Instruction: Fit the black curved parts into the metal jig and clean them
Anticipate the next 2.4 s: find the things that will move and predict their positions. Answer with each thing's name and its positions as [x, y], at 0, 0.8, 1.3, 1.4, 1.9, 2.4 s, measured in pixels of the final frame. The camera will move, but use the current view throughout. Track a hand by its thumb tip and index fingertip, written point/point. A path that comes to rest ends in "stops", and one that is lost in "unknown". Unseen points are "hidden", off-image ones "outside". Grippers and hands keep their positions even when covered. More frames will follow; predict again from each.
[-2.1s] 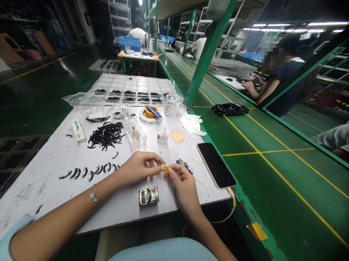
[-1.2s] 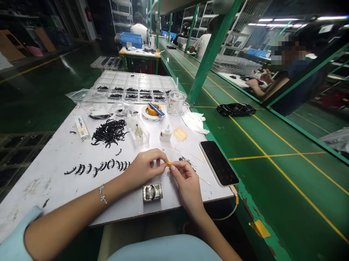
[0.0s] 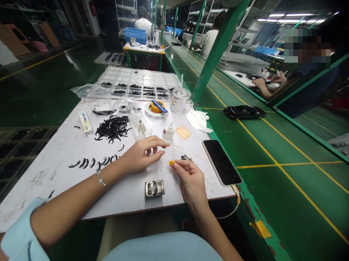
left hand: [163, 153]/[170, 150] [170, 166]/[168, 167] [169, 166]/[171, 162] [169, 166]/[172, 164] [169, 163]/[165, 165] [172, 161]/[167, 158]
right hand: [173, 163]/[176, 162] [173, 164]/[172, 162] [172, 165]/[172, 164] [172, 164]/[174, 164] [168, 166]/[167, 165] [169, 165]/[168, 170]

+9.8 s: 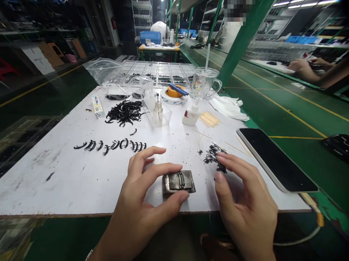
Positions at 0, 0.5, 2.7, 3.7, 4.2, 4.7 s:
orange tape roll: [174, 91] [174, 91] outside outside outside outside
blue utility knife: [179, 89] [179, 89] outside outside outside outside
left hand: [180, 188]/[179, 168] [184, 200]/[175, 157] [165, 173]/[142, 142] [240, 240]/outside outside/[228, 226] outside/[227, 233]
right hand: [216, 174]/[217, 157] [233, 166]/[229, 155] [212, 28]/[207, 29] outside/[296, 256] outside outside

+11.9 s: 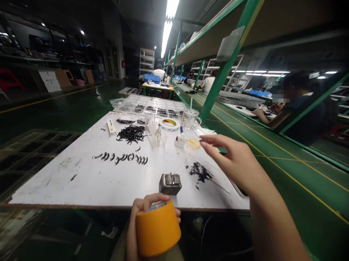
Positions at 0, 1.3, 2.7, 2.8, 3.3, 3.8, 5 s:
orange tape roll: [158, 228] [187, 232] [180, 229] [179, 228] [178, 231] [177, 239] [165, 243]
left hand: [157, 199]/[152, 215] [184, 256]/[187, 240] [178, 244]/[172, 237] [178, 244]/[172, 235] [163, 231]/[167, 243] outside/[166, 229] outside/[173, 222]
right hand: [202, 144]/[198, 140] outside/[198, 244] outside/[184, 239] outside/[184, 239] outside/[181, 245] outside/[192, 243] [176, 258]/[176, 221]

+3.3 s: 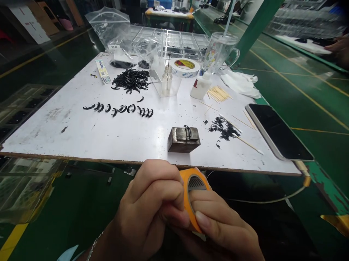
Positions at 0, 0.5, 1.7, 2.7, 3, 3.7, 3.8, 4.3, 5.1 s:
orange tape roll: [194, 196] [192, 206] [174, 204] [173, 198] [173, 197] [172, 192] stops
left hand: [173, 194]/[178, 208] [188, 238]/[177, 196] [189, 228]/[186, 186] [187, 217]/[184, 183] [187, 216]/[183, 182] [176, 200]/[177, 180] [175, 200]/[179, 185] [174, 198]/[183, 187] [178, 197]/[175, 182]
right hand: [183, 231]/[200, 221] [187, 245]/[215, 215] [188, 215]/[190, 183] [189, 205]/[185, 173] [189, 204]/[184, 173] [195, 208]/[195, 199] [194, 205]/[193, 198] [196, 203]/[193, 199] [195, 199]/[202, 200]

